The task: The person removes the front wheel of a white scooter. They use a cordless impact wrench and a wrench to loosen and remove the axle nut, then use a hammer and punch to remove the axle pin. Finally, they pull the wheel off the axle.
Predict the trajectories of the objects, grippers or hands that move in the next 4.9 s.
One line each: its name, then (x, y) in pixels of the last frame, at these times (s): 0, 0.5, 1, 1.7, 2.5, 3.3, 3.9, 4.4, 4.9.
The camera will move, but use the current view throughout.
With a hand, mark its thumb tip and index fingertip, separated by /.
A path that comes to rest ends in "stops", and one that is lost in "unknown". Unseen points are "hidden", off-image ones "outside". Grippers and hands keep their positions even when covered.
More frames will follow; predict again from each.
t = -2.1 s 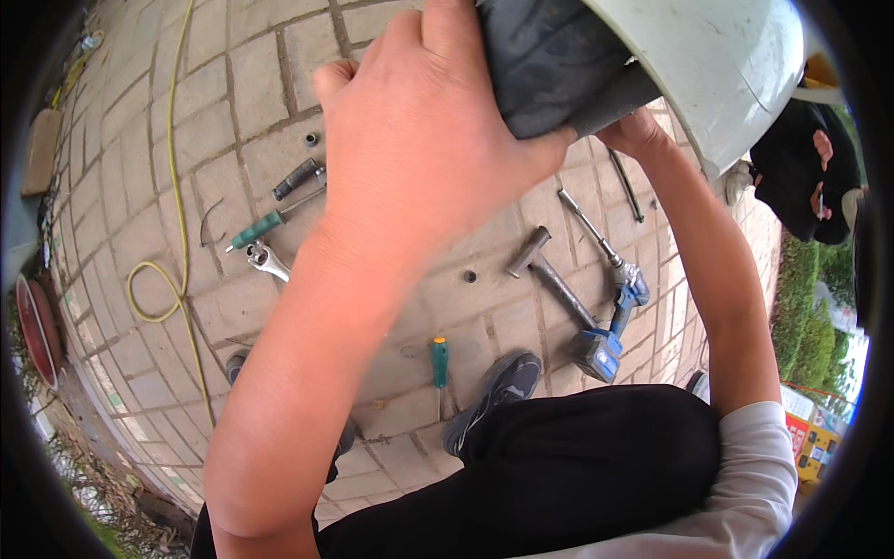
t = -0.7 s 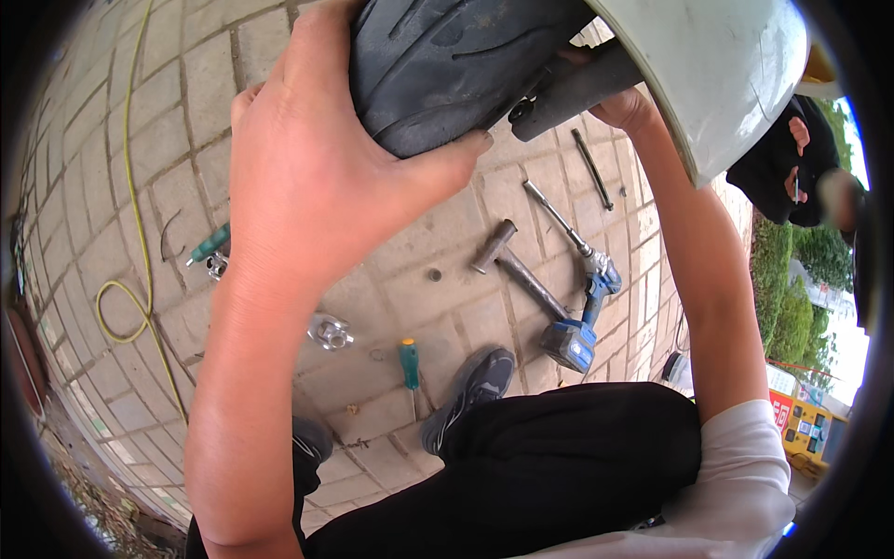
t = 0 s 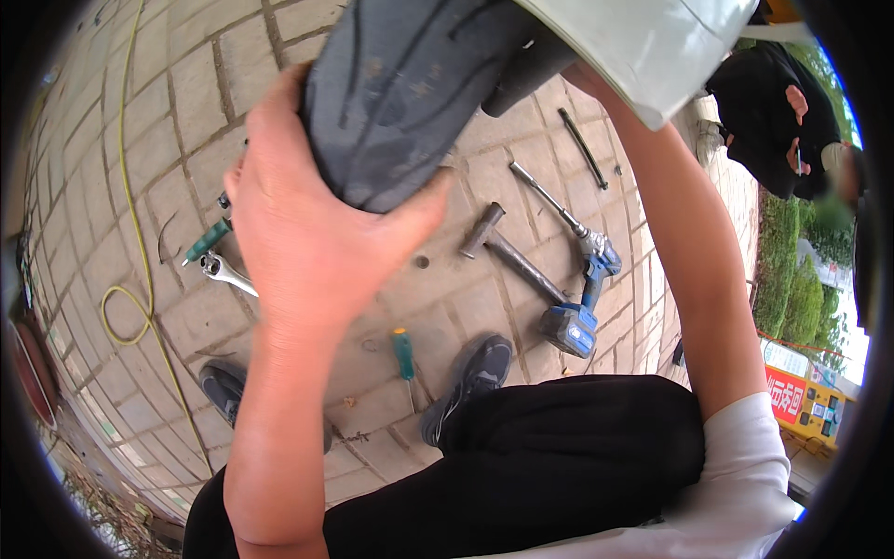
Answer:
black scooter front wheel: (402, 98) (375, 106) (383, 110) (378, 75) (383, 114) (356, 93) (428, 151) stops
left hand: (421, 176)/(299, 71) (408, 165)/(284, 69) (416, 167)/(288, 86) (398, 135)/(288, 28) (402, 192)/(282, 104) (375, 180)/(259, 54) unknown
right hand: (557, 17)/(541, 18) (548, 3)/(532, 3) (543, 7)/(527, 6) outside (541, 2)/outside (559, 57)/(547, 45) unknown

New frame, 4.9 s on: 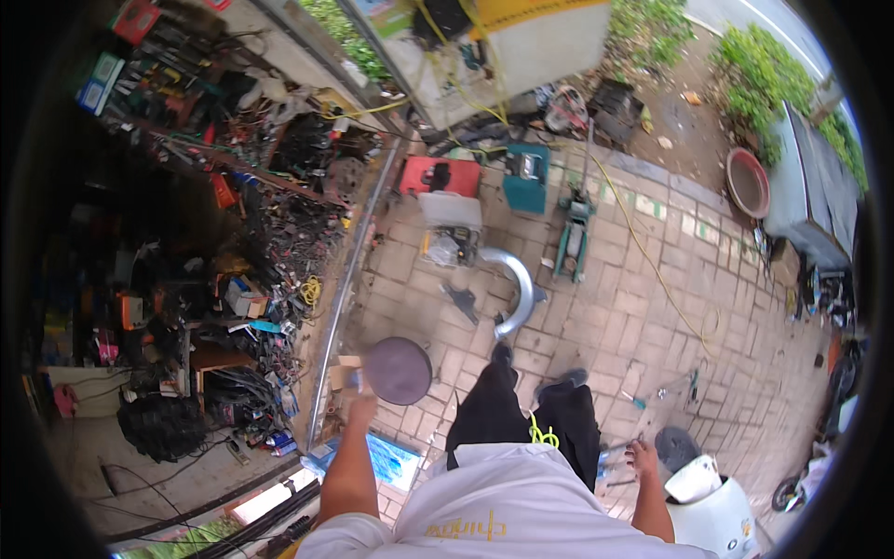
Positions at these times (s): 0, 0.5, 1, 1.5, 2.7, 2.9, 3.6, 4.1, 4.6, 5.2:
long screwdriver with black and amber handle: hidden hidden hidden (200, 51) (637, 394) (644, 462) (641, 461) (661, 447) (665, 455) (668, 453)
left hand: (373, 394)/(374, 401) (312, 325)/(320, 330) (208, 88)/(210, 87) (204, 71)/(208, 64) (603, 390)/(595, 386) (639, 450)/(641, 434) (665, 463)/(680, 448) (684, 454)/(689, 452) stops
right hand: (636, 443)/(632, 444) (627, 324)/(624, 326) (550, 372)/(552, 377) (522, 379)/(523, 386) (627, 403)/(612, 388) (643, 455)/(640, 445) (640, 456)/(635, 457) (658, 442)/(657, 442) (662, 450)/(661, 451) (666, 449)/(664, 449)

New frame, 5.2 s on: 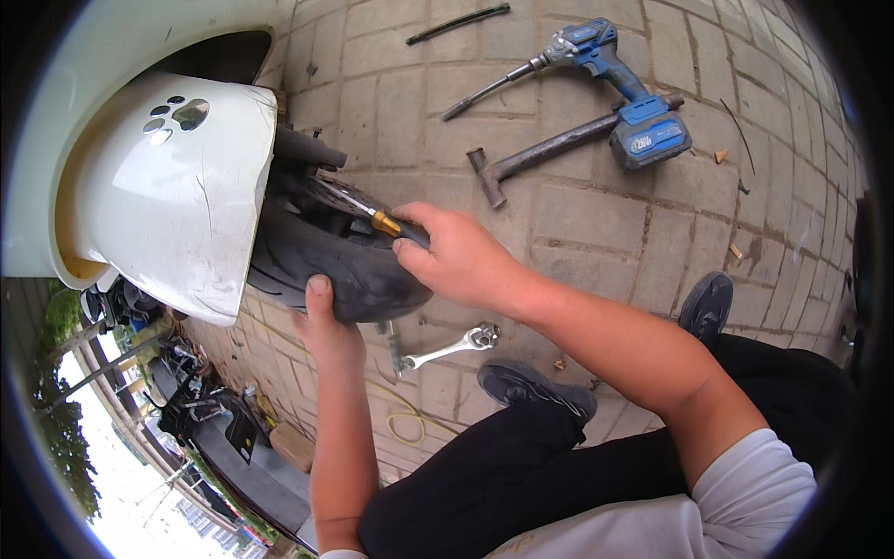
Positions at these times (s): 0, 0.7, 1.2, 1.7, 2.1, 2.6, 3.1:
left hand: (317, 278)/(303, 248) (296, 286)/(300, 253) (296, 279)/(301, 246) unknown
right hand: (403, 245)/(403, 217) (418, 230)/(413, 205) (408, 236)/(405, 208) (397, 234)/(395, 213) (406, 240)/(399, 210) (394, 231)/(394, 222) (401, 238)/(404, 216)

